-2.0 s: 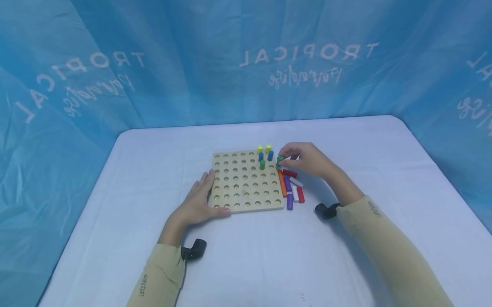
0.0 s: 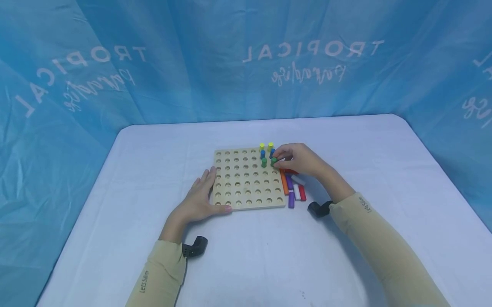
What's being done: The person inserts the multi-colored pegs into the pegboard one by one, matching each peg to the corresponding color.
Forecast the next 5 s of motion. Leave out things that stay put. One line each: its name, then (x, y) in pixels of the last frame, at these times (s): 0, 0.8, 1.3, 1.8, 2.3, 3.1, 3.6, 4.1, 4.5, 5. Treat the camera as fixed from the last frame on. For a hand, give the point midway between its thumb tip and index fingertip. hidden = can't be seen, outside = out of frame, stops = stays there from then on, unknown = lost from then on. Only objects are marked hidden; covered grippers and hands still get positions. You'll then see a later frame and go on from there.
red peg: (291, 171) (291, 171) (291, 172) (294, 168) (294, 163) (288, 158) (279, 158) (271, 160) (268, 165) (267, 168)
right hand: (274, 164) (286, 165) (291, 171) (294, 171) (294, 167) (288, 160) (278, 161) (270, 163) (268, 168) (267, 171)

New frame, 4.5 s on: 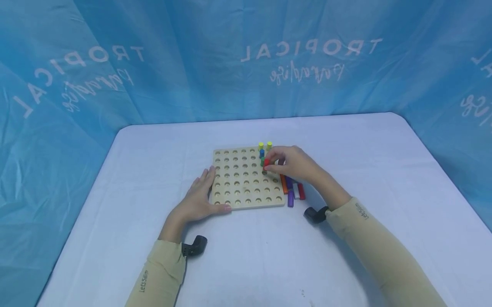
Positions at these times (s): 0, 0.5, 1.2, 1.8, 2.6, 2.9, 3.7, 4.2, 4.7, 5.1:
red peg: (301, 192) (301, 192) (301, 192) (301, 192) (301, 192) (302, 192) (301, 187) (301, 182) (300, 176) (293, 169)
right hand: (267, 168) (266, 170) (265, 173) (267, 171) (298, 180) (300, 185) (299, 192) (299, 186) (298, 179) (291, 171)

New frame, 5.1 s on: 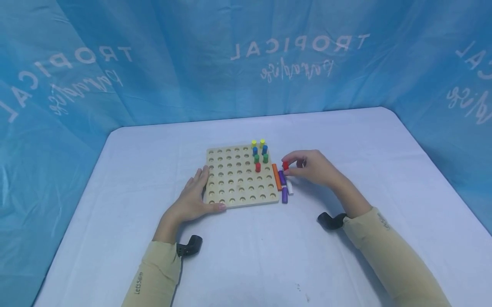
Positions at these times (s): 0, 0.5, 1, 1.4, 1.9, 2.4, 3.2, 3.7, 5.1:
red peg: (286, 166) (274, 164) (270, 164) stops
right hand: (284, 168) (273, 167) (268, 168) (266, 168) (266, 168) (277, 163) (275, 168) (275, 170) (270, 166)

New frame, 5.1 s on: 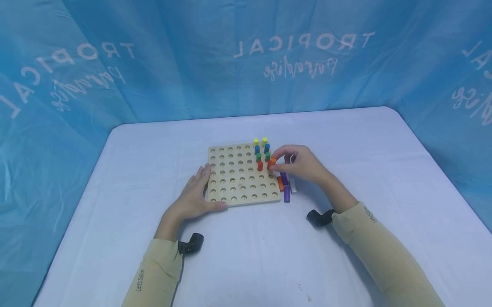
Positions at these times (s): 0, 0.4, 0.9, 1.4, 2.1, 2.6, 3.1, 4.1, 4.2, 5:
orange peg: (273, 163) (265, 169) (264, 171) stops
orange peg: (281, 184) (281, 184) (281, 184) (281, 184) (281, 184) (281, 184) (280, 181) (280, 175) (280, 174) (274, 170)
right hand: (272, 165) (265, 172) (264, 174) (262, 176) (260, 177) (276, 168) (279, 183) (279, 175) (279, 175) (273, 171)

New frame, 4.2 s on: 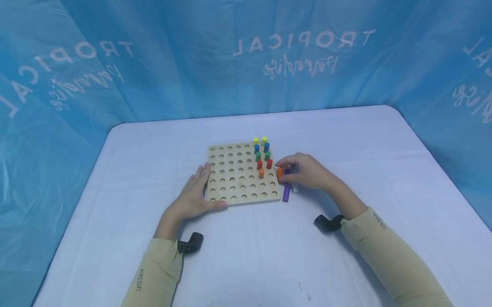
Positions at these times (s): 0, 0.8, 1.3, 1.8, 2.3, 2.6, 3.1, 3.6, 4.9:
white peg: hidden hidden hidden hidden (291, 164) (291, 164) (295, 166) (292, 165) (280, 163)
right hand: (279, 174) (273, 170) (270, 173) (270, 176) (283, 156) (293, 160) (294, 169) (291, 165) (280, 165)

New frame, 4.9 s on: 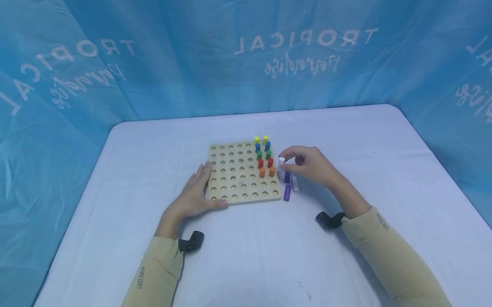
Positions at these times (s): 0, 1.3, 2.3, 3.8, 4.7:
white peg: (281, 162) (265, 180) stops
white peg: (295, 184) (295, 184) (295, 184) (293, 176) (279, 174)
right hand: (281, 164) (264, 184) (282, 170) (291, 179) (277, 177)

